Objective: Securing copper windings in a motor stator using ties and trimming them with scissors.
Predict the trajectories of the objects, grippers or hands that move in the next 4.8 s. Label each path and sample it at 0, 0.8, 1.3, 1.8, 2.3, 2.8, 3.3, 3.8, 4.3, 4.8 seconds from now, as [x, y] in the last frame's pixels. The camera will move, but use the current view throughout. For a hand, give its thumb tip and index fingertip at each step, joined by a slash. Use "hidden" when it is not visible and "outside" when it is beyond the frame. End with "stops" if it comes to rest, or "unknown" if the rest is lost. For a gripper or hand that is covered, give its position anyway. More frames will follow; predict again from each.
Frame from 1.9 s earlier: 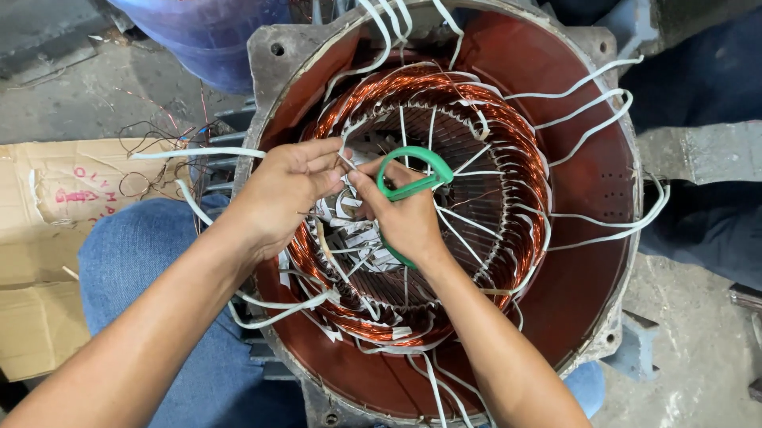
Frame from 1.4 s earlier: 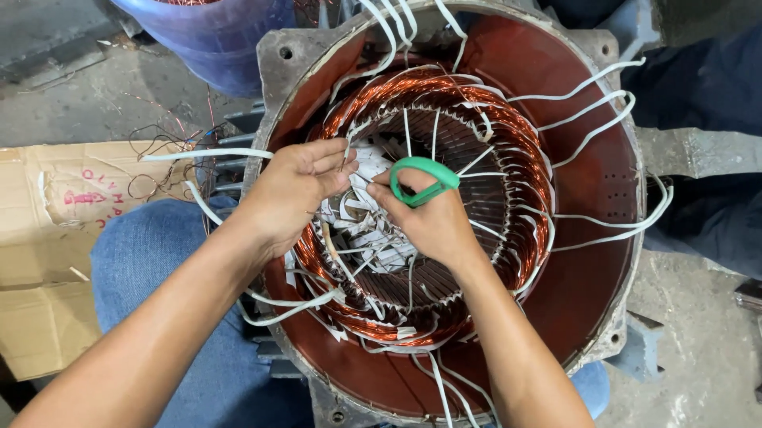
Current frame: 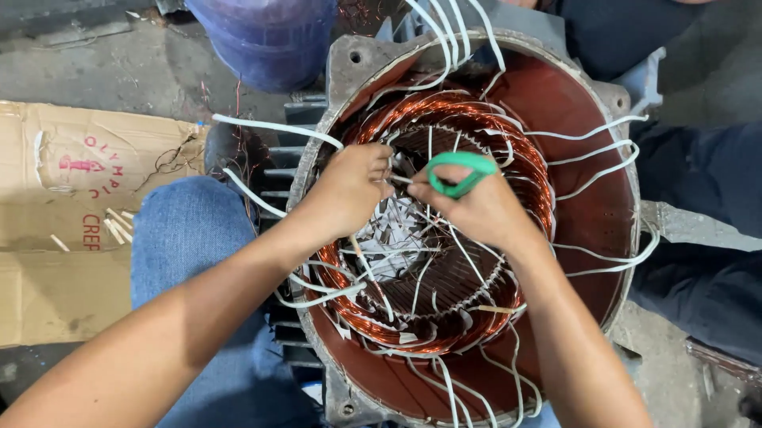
green-handled scissors: [441, 184] [441, 203] [442, 199] [440, 182] [481, 184] [520, 181] [481, 154] [466, 154] [466, 156] [479, 153]
white-sleeved copper lead wire: [391, 147] [383, 146] [382, 149] [383, 140] [393, 153] [406, 152] [407, 160] [406, 154] [399, 161] [412, 153]
left hand: [390, 190]/[390, 151] [389, 192]/[392, 157] [391, 193]/[395, 160] [389, 185]/[399, 153] [404, 175]/[402, 157] [393, 149]/[398, 149] [396, 161]/[403, 154] [390, 158]/[397, 151] [394, 156]/[397, 155] [398, 151]/[404, 151]
right hand: [418, 193]/[420, 196] [418, 193]/[418, 194] [418, 179]/[411, 184] [416, 181]/[412, 187] [447, 183]/[445, 181] [508, 155]/[473, 156] [460, 143]/[443, 150] [444, 149]/[428, 155] [444, 150]/[428, 155] [455, 144]/[434, 148]

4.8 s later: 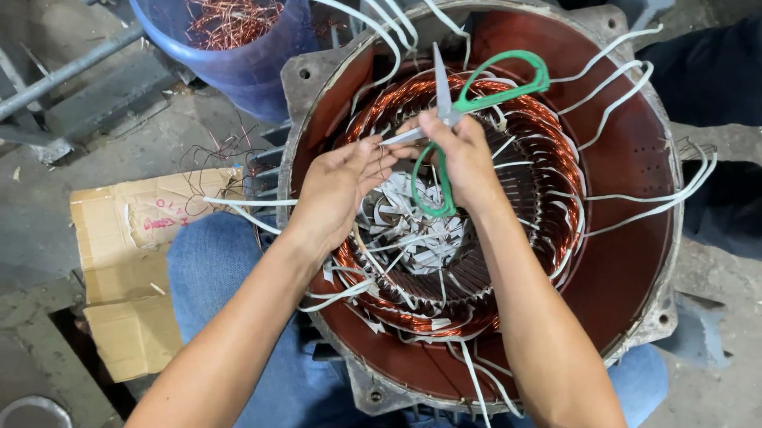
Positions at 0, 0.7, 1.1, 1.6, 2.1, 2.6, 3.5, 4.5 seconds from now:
green-handled scissors: [452, 117] [431, 111] [428, 112] [429, 121] [453, 229] [427, 166] [421, 162] [417, 160]
white-sleeved copper lead wire: [381, 138] [372, 144] [365, 146] [362, 140] [383, 137] [389, 128] stops
left hand: [360, 141]/[377, 138] [361, 137]/[373, 141] [353, 138]/[369, 142] [369, 143]/[374, 146] [372, 131]/[378, 128] [379, 128]/[384, 123] [369, 129]/[380, 117] [363, 132]/[378, 122]
right hand: [422, 115]/[406, 126] [410, 109]/[403, 123] [402, 111]/[396, 122] [403, 122]/[397, 129] [419, 224]/[441, 203] [400, 167]/[409, 173] [395, 169]/[402, 170] [393, 173]/[393, 175]

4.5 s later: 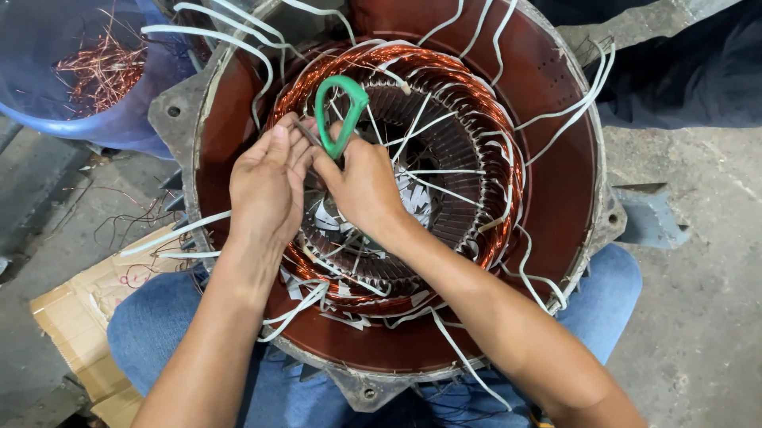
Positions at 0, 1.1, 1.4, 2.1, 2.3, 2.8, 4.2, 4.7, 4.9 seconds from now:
green-handled scissors: [332, 140] [319, 153] [370, 149] [304, 55] [294, 68] [308, 80] [346, 112] [357, 109] [363, 113]
white-sleeved copper lead wire: [298, 121] [286, 123] [296, 124] [308, 137] [311, 138] [312, 133] [315, 115] [318, 112] [321, 115]
left hand: [269, 130]/[286, 114] [266, 120]/[291, 110] [256, 120]/[286, 113] [292, 138]/[317, 134] [296, 139]/[318, 135] [296, 139]/[315, 130] [304, 116]/[326, 129] [303, 118]/[321, 126] [302, 120]/[317, 127]
right hand: [313, 161]/[314, 163] [294, 160]/[300, 165] [339, 162]/[340, 165] [272, 48]/[272, 40] [274, 91]/[265, 72] [279, 90]/[284, 75] [321, 82]/[333, 80] [341, 76]/[348, 76] [346, 84]/[353, 84]

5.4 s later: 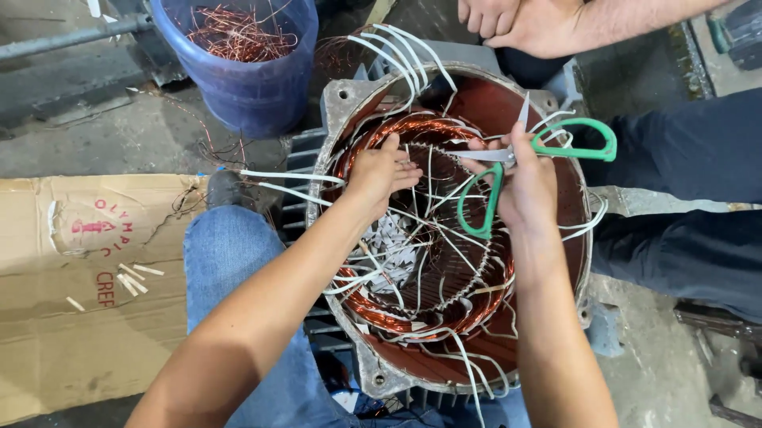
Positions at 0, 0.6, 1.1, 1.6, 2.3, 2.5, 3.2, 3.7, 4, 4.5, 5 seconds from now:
green-handled scissors: [510, 156] [466, 166] [451, 177] [454, 176] [467, 174] [456, 173] [458, 180] [462, 175] [467, 174] [446, 180] [432, 182]
white-sleeved copper lead wire: [406, 152] [387, 151] [391, 147] [393, 149] hidden hidden [372, 172] [376, 168] [383, 168] [394, 160] [394, 157]
left hand: [391, 132]/[404, 156] [401, 169]/[404, 161] [408, 173]/[406, 161] [409, 180]/[413, 158] [423, 164]/[415, 157] [414, 168]/[413, 163] [369, 147]/[366, 167] [379, 187]/[376, 185] [380, 189]/[378, 179] [387, 171]/[390, 162] [389, 170]/[391, 161]
right hand: [526, 123]/[510, 138] [438, 170]/[442, 178] [427, 177]/[439, 186] [431, 177]/[442, 184] [442, 162]/[441, 159] [419, 177]/[424, 165] [434, 178]/[438, 166] [440, 193]/[440, 180] [439, 173]/[438, 169] [421, 184]/[421, 182] [413, 181]/[416, 182]

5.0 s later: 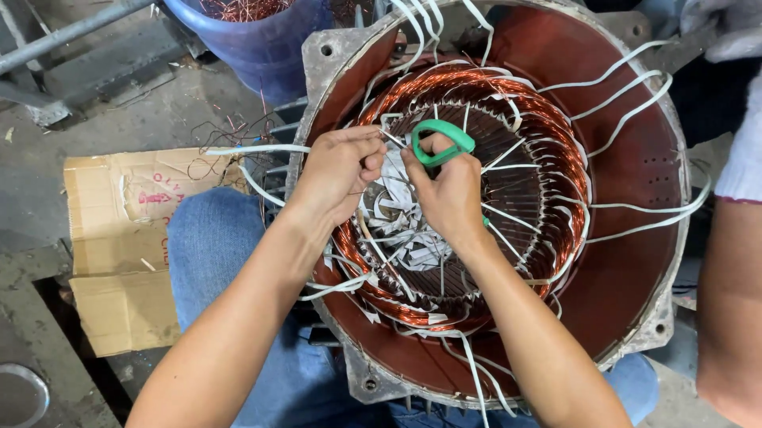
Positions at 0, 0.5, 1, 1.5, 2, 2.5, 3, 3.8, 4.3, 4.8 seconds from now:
green-handled scissors: [431, 155] [433, 158] [435, 155] [437, 157] [434, 152] [428, 153] [430, 155] [438, 153] [446, 148] [440, 156]
left hand: [375, 141]/[383, 128] [376, 153]/[384, 136] [375, 147]/[394, 154] [379, 164]/[395, 159] [379, 162]/[392, 153] [374, 155]/[394, 155] [377, 152]/[386, 141] [382, 151]/[390, 144] [376, 149]/[388, 138] [379, 147]/[389, 135]

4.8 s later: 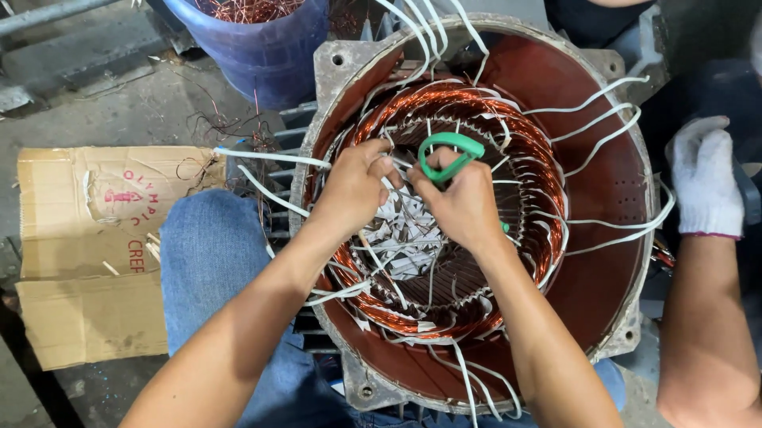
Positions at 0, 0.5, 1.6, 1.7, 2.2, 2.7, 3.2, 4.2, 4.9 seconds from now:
green-handled scissors: [441, 169] [493, 154] [517, 123] [514, 122] [463, 138] [504, 123] [474, 129] [476, 132] [458, 140]
left hand: [384, 157]/[392, 147] [389, 138]/[397, 144] [425, 162]/[426, 162] [426, 140]/[428, 144] [423, 137]/[423, 139] [412, 124]/[420, 127] [409, 115]/[426, 112] [396, 124]/[413, 117] [403, 124]/[422, 112]
right hand: [417, 171]/[420, 170] [475, 149]/[481, 124] [488, 122]/[500, 107] [487, 123]/[498, 108] [423, 150]/[445, 139] [480, 112]/[488, 112] [463, 114]/[465, 121] [462, 116]/[452, 117] [453, 119]/[442, 123]

